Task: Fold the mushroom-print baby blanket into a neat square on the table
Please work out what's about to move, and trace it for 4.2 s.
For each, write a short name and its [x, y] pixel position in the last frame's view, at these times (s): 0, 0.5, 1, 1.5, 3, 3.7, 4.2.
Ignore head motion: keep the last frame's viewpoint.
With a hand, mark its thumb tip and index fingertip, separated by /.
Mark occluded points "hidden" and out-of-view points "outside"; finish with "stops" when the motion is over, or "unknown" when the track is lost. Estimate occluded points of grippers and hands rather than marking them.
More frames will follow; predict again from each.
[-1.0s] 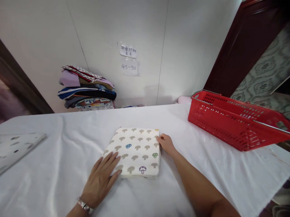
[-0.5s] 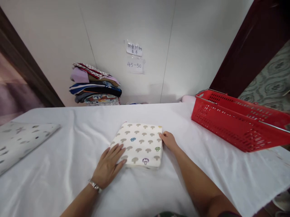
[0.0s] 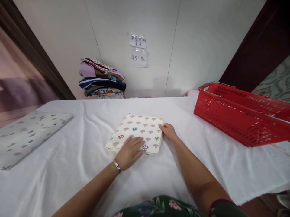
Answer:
folded mushroom-print baby blanket: [137, 133] [137, 134] [136, 136] [140, 136] stops
left hand: [142, 151]/[145, 142] [153, 156]/[159, 150] [148, 161]/[155, 157] [118, 135]/[115, 134] [135, 128]/[130, 121] [136, 141]/[136, 134] [132, 158]/[133, 145]
right hand: [160, 126]/[163, 130] [160, 125]/[161, 124] [145, 138]/[145, 131] [156, 129]/[158, 122] [148, 131]/[151, 124] [153, 135]/[152, 130] [159, 150]/[155, 140]

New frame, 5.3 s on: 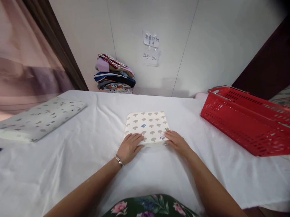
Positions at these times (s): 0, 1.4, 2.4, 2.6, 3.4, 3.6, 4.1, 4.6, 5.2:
left hand: [143, 145]/[144, 138] [147, 143]/[149, 140] [131, 149]/[136, 144] [130, 147]/[134, 143] [136, 145]/[138, 141] [136, 144]/[138, 141] [135, 141]/[140, 140] [135, 142]/[140, 140] [133, 144]/[144, 136]
right hand: [168, 141]/[163, 135] [169, 143]/[164, 136] [159, 149]/[153, 142] [160, 144]/[154, 141] [151, 142]/[147, 141] [151, 142]/[147, 140] [149, 142]/[146, 139] [152, 138]/[147, 138] [155, 139]/[152, 140]

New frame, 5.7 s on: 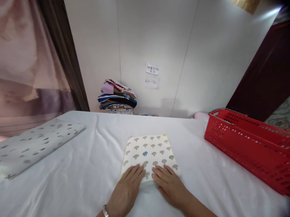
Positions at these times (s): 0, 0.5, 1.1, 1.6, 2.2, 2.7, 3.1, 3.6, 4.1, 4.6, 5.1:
folded mushroom-print baby blanket: [149, 157] [149, 157] [151, 161] [150, 164] [151, 164] [151, 161] [150, 162] [151, 162] [153, 161] [151, 161] [155, 163]
left hand: [134, 183]/[147, 172] [136, 182]/[140, 169] [133, 169]/[127, 158] [142, 151]/[137, 142] [135, 143]/[132, 141] [131, 144]/[131, 147] [139, 146]/[136, 140] [141, 150]/[137, 142] [146, 152]/[143, 143] [137, 149]/[135, 144] [132, 153]/[132, 155]
right hand: [161, 185]/[151, 176] [168, 175]/[163, 162] [173, 158]/[174, 146] [159, 157]/[160, 145] [164, 143]/[166, 138] [160, 139]/[161, 132] [153, 140]/[154, 131] [149, 152]/[149, 145] outside/[135, 192] [176, 157]/[177, 149] [178, 148]/[176, 142]

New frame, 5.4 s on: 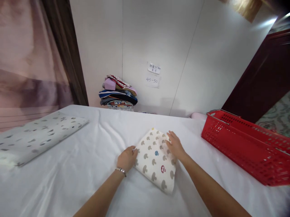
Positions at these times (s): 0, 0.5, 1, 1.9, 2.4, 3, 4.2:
folded mushroom-print baby blanket: [157, 158] [157, 159] [157, 158] [158, 155] [146, 152] stops
left hand: [136, 150]/[136, 149] [135, 150]/[136, 149] [136, 151]/[136, 149] [142, 152]/[137, 146] [129, 140]/[128, 134] [145, 179]/[147, 168] [127, 187]/[144, 170]
right hand: [167, 142]/[167, 135] [148, 140]/[150, 132] [150, 146]/[151, 139] [178, 149]/[182, 147] [171, 163]/[177, 156] [175, 159]/[171, 149] [174, 162]/[165, 153]

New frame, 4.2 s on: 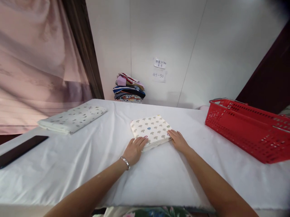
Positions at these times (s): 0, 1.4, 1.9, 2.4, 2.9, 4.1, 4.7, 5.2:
folded mushroom-print baby blanket: [151, 130] [159, 130] [154, 135] [153, 132] [152, 131] stops
left hand: [137, 149]/[149, 140] [142, 112]/[145, 108] [142, 125]/[137, 123] [142, 125]/[137, 121] [143, 142]/[145, 137] stops
right hand: [174, 139]/[167, 132] [185, 117]/[185, 101] [166, 127]/[171, 120] [166, 125]/[170, 120] [175, 138]/[176, 141] [170, 133]/[171, 136] [169, 134]/[168, 137] [170, 134]/[169, 137]

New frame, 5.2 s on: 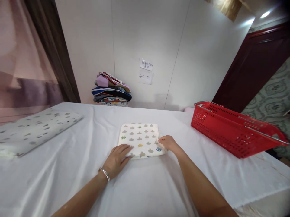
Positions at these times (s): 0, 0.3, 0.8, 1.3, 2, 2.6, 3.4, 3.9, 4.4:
left hand: [129, 157]/[133, 148] [129, 157]/[133, 149] [128, 157]/[132, 149] [130, 158]/[132, 149] [129, 158]/[132, 149] [129, 159]/[133, 148] [149, 145]/[150, 137] [159, 141]/[159, 135] [160, 141]/[159, 135]
right hand: [160, 142]/[159, 145] [160, 141]/[159, 144] [159, 140]/[159, 142] [164, 140]/[163, 142] [163, 139]/[163, 131] [161, 133]/[161, 127] [160, 133]/[160, 128] [161, 136]/[162, 129] [165, 143]/[164, 135]

